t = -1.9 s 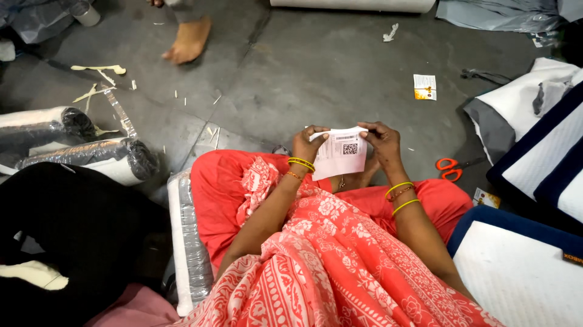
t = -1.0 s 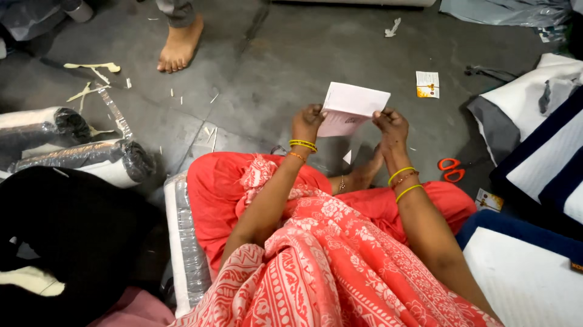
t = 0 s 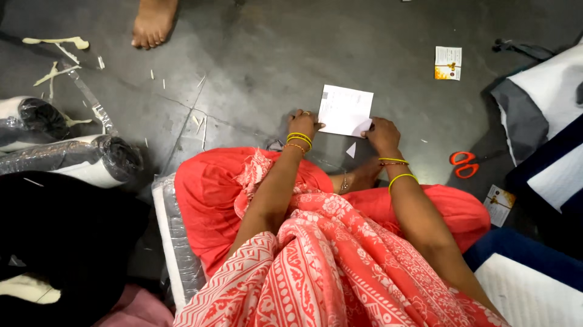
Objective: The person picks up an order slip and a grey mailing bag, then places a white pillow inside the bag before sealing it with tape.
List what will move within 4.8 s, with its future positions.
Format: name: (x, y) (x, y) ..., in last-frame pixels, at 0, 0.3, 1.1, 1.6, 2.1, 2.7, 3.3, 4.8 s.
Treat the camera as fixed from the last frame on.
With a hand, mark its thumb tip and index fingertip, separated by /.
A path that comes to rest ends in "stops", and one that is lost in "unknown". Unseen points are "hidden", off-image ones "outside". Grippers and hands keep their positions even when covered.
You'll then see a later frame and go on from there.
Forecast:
white order slip with QR code: (345, 111) (346, 112) (345, 113) (347, 113) (346, 110) (345, 111) (332, 107) (330, 126)
left hand: (324, 127)/(315, 123) (324, 127)/(314, 124) (323, 133)/(317, 129) (322, 130)/(316, 118) (319, 124)/(319, 120) (318, 119)/(319, 116) (326, 123)/(325, 123) (312, 105)/(313, 117)
right hand: (362, 133)/(371, 125) (361, 133)/(369, 127) (363, 133)/(370, 127) (363, 132)/(374, 123) (317, 152)/(321, 130) (344, 151)/(359, 137) (352, 133)/(350, 125) (344, 136)/(348, 130)

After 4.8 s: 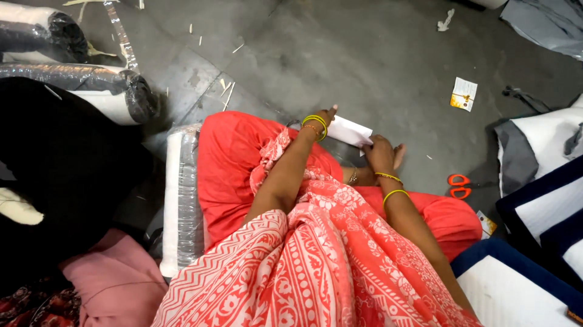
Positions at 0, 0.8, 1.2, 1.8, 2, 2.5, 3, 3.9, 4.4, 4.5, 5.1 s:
white order slip with QR code: (350, 133) (348, 134) (343, 128) (333, 123) (359, 132) (363, 159) (385, 147) (387, 115) stops
left hand: (337, 107)/(333, 119) (327, 115)/(330, 108) (345, 149)/(343, 142) (348, 141)/(348, 139) (358, 138)/(352, 133) (382, 132)/(377, 130) (381, 138)/(371, 140) (356, 110)/(355, 118) (366, 125)/(368, 122) (364, 121)/(367, 121) (364, 118)/(366, 123)
right hand: (363, 145)/(368, 140) (358, 141)/(366, 144) (356, 142)/(367, 142) (360, 139)/(356, 144) (366, 129)/(369, 138) (387, 122)/(393, 120) (411, 118)/(415, 122) (415, 117)/(412, 116) (430, 114)/(419, 128) stops

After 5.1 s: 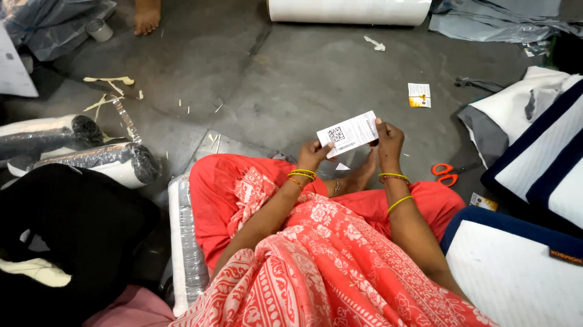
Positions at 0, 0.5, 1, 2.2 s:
white order slip with QR code: (348, 134) (351, 145) (354, 144) (365, 85)
left hand: (329, 141)/(333, 146) (329, 145)/(327, 145) (326, 143)/(320, 131) (346, 86)/(333, 81)
right hand: (379, 119)/(375, 134) (374, 124)/(377, 132) (378, 124)/(384, 133) outside

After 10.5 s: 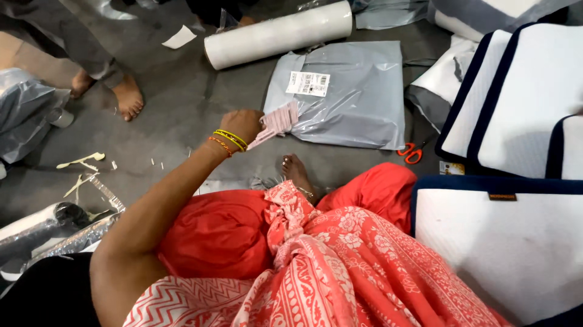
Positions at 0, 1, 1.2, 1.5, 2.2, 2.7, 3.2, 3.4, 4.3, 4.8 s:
white order slip with QR code: (276, 123) (263, 141) (265, 138) (262, 146) (267, 140) (264, 149) (258, 150) stops
grey mailing bag with label: (337, 94) (337, 94) (337, 94) (337, 94) (337, 94) (337, 94) (317, 89) (322, 88) (311, 114) (317, 109)
roll of clear packing tape: hidden hidden hidden (461, 226) (445, 208) (437, 198) (379, 126) (381, 137) (403, 115) (370, 126)
left hand: (263, 128)/(259, 124) (257, 157)/(254, 153) (257, 156)/(254, 152) (252, 163)/(247, 161) (262, 160)/(260, 153) (270, 160)/(260, 151) (267, 114)/(252, 114) (271, 122)/(263, 122) (308, 184)/(319, 192) (309, 163)/(331, 169)
right hand: (510, 105)/(508, 87) (483, 119)/(480, 119) (503, 98)/(498, 101) (511, 105)/(502, 108) (450, 198)/(459, 196) (433, 193)/(451, 182) (403, 138)/(425, 112) (400, 151)/(419, 123) (403, 140)/(434, 109) (364, 151)/(386, 116)

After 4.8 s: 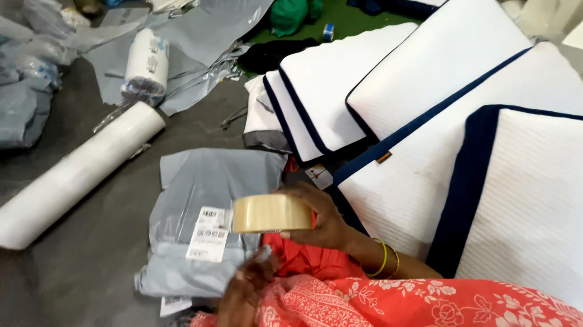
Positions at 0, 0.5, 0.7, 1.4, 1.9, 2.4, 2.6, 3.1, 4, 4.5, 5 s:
roll of clear packing tape: (271, 213) (256, 274) (258, 266) (247, 277) (241, 280) (233, 283) (217, 317) (199, 326) (201, 325) outside outside
left hand: (238, 266)/(260, 253) (215, 280)/(219, 274) (217, 280)/(216, 282) (231, 268)/(226, 272) (252, 272)/(220, 258) (241, 293)/(218, 267) (220, 307)/(205, 275) (205, 309)/(191, 295) (200, 304)/(192, 293) (190, 303)/(187, 297) (181, 309)/(185, 300)
right hand: (283, 235)/(277, 196) (283, 296)/(250, 264) (282, 288)/(254, 256) (249, 295)/(231, 261) (245, 274)/(240, 266) (228, 254)/(223, 253) (221, 173)/(220, 178) (232, 191)/(237, 190) (221, 253)/(218, 228) (225, 265)/(217, 266) (303, 179)/(302, 176)

